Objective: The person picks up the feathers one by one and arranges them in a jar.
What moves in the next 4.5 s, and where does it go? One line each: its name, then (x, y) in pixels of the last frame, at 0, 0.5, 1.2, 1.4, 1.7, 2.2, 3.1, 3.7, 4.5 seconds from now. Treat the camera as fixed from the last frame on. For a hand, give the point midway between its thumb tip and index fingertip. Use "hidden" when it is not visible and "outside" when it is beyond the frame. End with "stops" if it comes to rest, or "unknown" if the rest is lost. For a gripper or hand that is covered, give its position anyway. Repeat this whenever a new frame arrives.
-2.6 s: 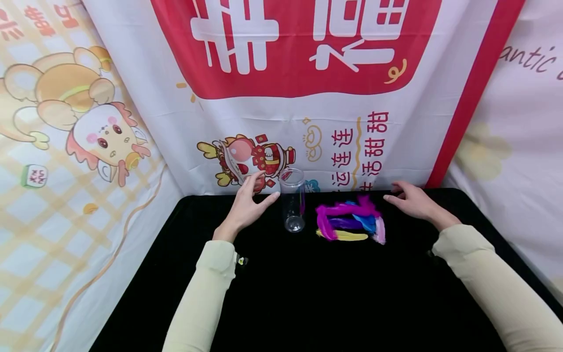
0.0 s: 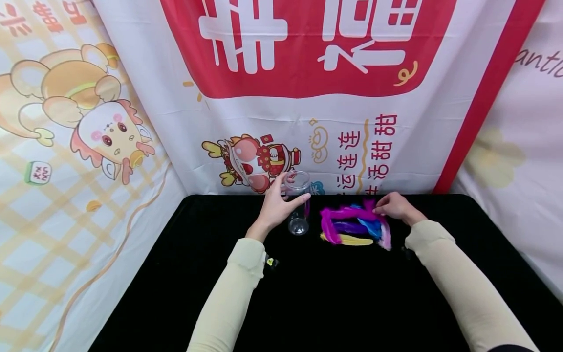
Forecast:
fluffy magenta feather: (372, 209) (372, 210) (373, 206) (374, 205) (376, 204) (378, 203) (384, 203) (385, 201) (384, 197)
right hand: (370, 211) (368, 212) (371, 207) (373, 206) (373, 204) (376, 204) (381, 201) (381, 200) (381, 196)

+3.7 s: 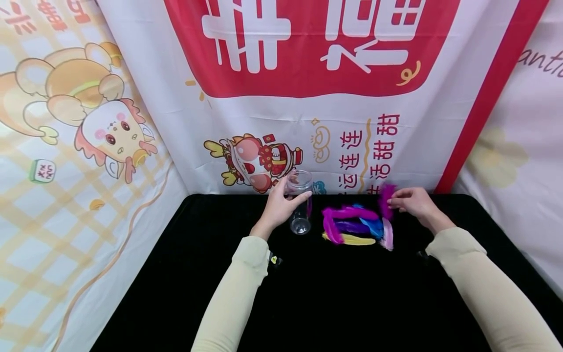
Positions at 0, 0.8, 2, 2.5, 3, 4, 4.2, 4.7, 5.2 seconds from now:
fluffy magenta feather: (387, 200) (386, 197) (383, 191) (381, 190) (375, 186) (367, 182) (365, 180) (359, 177) (351, 175)
right hand: (383, 200) (384, 196) (380, 190) (378, 189) (372, 185) (364, 181) (362, 181) (356, 178) (348, 175)

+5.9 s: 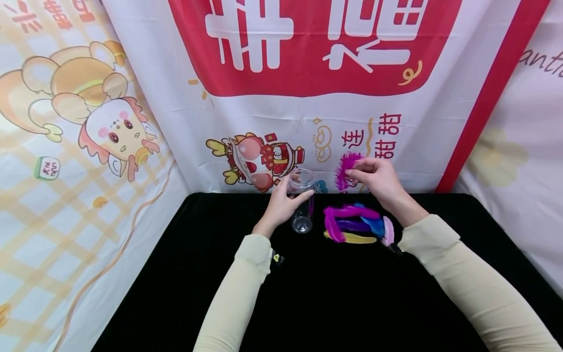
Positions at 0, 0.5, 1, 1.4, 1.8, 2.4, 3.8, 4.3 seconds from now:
fluffy magenta feather: (345, 170) (341, 166) (337, 162) (334, 160) (329, 157) (318, 155) (310, 171) (306, 171)
right hand: (342, 171) (339, 168) (335, 164) (332, 161) (328, 159) (317, 157) (308, 171) (304, 173)

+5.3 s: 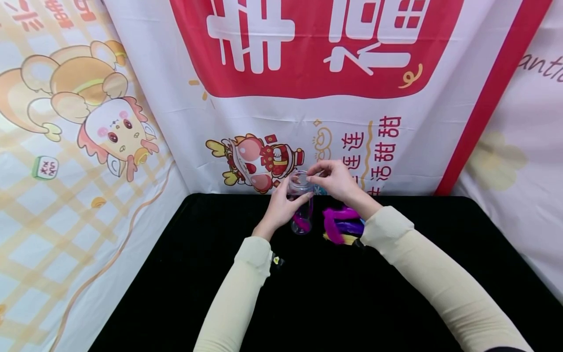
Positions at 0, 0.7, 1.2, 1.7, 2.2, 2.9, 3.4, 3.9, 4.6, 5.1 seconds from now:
right hand: (303, 177) (311, 178) (316, 180) (322, 183) (327, 188) (330, 197) (331, 202) (332, 208) (331, 212) (332, 216)

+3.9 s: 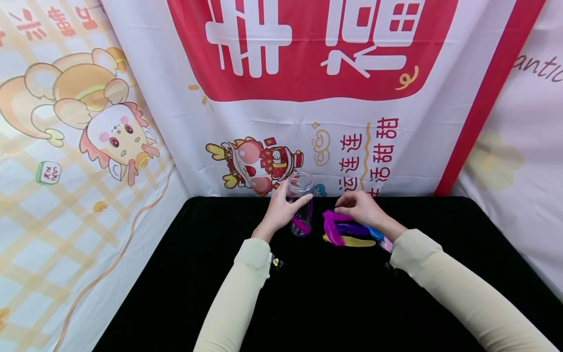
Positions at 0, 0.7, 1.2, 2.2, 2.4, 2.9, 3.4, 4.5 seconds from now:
right hand: (331, 209) (330, 213) (331, 217) (330, 223) (330, 225) (329, 230) stops

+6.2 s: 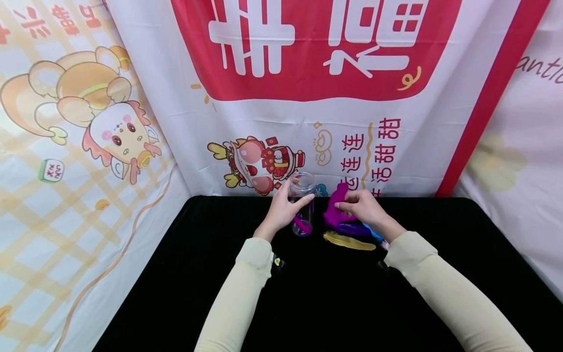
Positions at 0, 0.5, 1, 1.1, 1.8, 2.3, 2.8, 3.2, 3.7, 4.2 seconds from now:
broad magenta feather: (335, 204) (335, 198) (333, 189) (332, 188) (329, 180) (324, 174) (320, 165) (314, 161) (307, 169) (307, 172)
right hand: (335, 208) (334, 202) (333, 192) (332, 190) (329, 184) (323, 178) (317, 167) (310, 163) (306, 172) (306, 176)

